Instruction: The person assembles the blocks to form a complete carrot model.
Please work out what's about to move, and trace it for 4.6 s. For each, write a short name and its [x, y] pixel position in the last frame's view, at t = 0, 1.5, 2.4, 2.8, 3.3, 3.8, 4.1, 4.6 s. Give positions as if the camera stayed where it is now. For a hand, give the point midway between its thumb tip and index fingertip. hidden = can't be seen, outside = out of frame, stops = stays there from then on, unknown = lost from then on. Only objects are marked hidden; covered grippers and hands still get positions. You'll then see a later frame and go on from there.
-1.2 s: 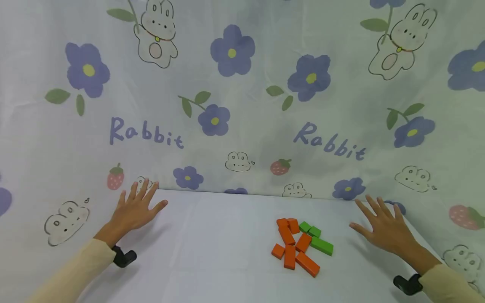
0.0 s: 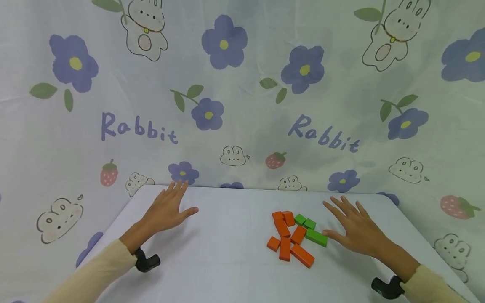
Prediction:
orange tapered block: [285, 249] [285, 249] [285, 251] [285, 252] [271, 235] [229, 231] [225, 235] [227, 236]
left hand: [186, 198] [263, 232] [285, 256] [285, 257] [270, 240] [227, 236] [223, 238] [223, 238]
right hand: [322, 221] [294, 252] [294, 264] [297, 268] [298, 267] [294, 266] [294, 266] [293, 263]

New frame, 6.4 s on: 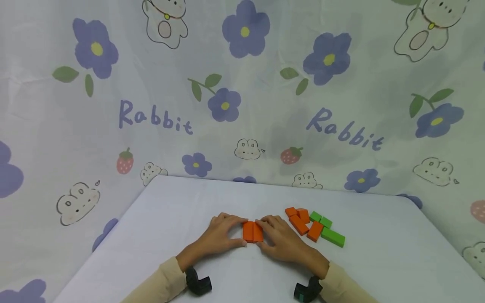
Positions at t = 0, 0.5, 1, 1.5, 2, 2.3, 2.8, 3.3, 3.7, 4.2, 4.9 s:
orange tapered block: [314, 231] [314, 231] [314, 231] [314, 231] [314, 231] [315, 229] [315, 230] [307, 218] [288, 216] [277, 222] [269, 230]
right hand: [252, 235] [252, 235] [252, 235] [264, 227] [309, 228] [311, 234] [312, 235] [303, 220] [283, 219] [270, 225] [263, 234]

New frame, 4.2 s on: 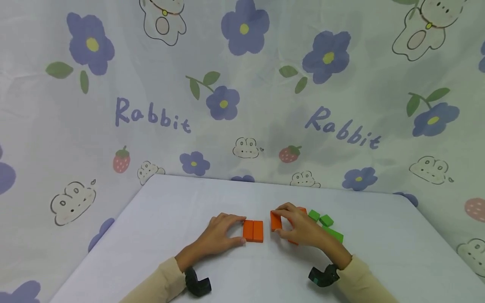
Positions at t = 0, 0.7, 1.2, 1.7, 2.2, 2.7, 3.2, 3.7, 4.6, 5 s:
orange tapered block: [276, 221] [267, 228] stops
right hand: [269, 224] [262, 233] [261, 235] [263, 237] [264, 238] [275, 226] [295, 239] [291, 246] [290, 245] [287, 239]

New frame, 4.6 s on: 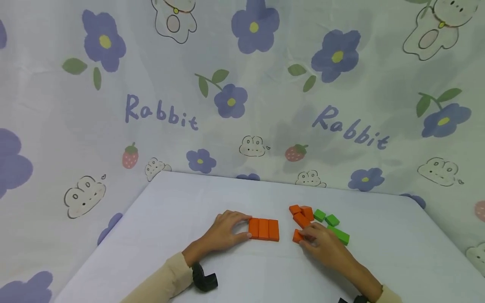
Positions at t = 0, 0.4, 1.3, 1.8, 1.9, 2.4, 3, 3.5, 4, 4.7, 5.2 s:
small orange square block: [298, 236] [294, 231] [262, 239] [259, 242] stops
small orange square block: [295, 209] [295, 209] [295, 209] [295, 209] [295, 209] [295, 209] [295, 209] [295, 209] [294, 209] [293, 208] [286, 203]
right hand: [296, 243] [293, 237] [261, 243] [256, 249] [256, 250] [255, 250] [257, 251] [272, 224] [293, 211] [288, 212] [281, 208]

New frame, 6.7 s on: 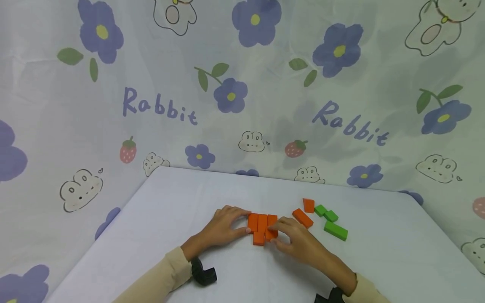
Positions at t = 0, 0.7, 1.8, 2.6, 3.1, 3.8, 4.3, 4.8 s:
right hand: [267, 239] [265, 243] [263, 245] [262, 246] [289, 219] [298, 224] [297, 226] [291, 228]

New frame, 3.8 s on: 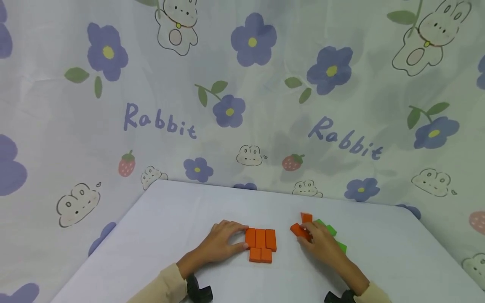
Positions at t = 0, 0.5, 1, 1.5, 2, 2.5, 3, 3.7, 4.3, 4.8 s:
long orange rectangular block: [301, 233] [299, 234] [294, 236] [281, 241] [272, 249] [262, 256] [260, 263] stops
right hand: [296, 237] [295, 239] [289, 241] [275, 246] [267, 253] [260, 261] [255, 267] [255, 270] [255, 269] [258, 259]

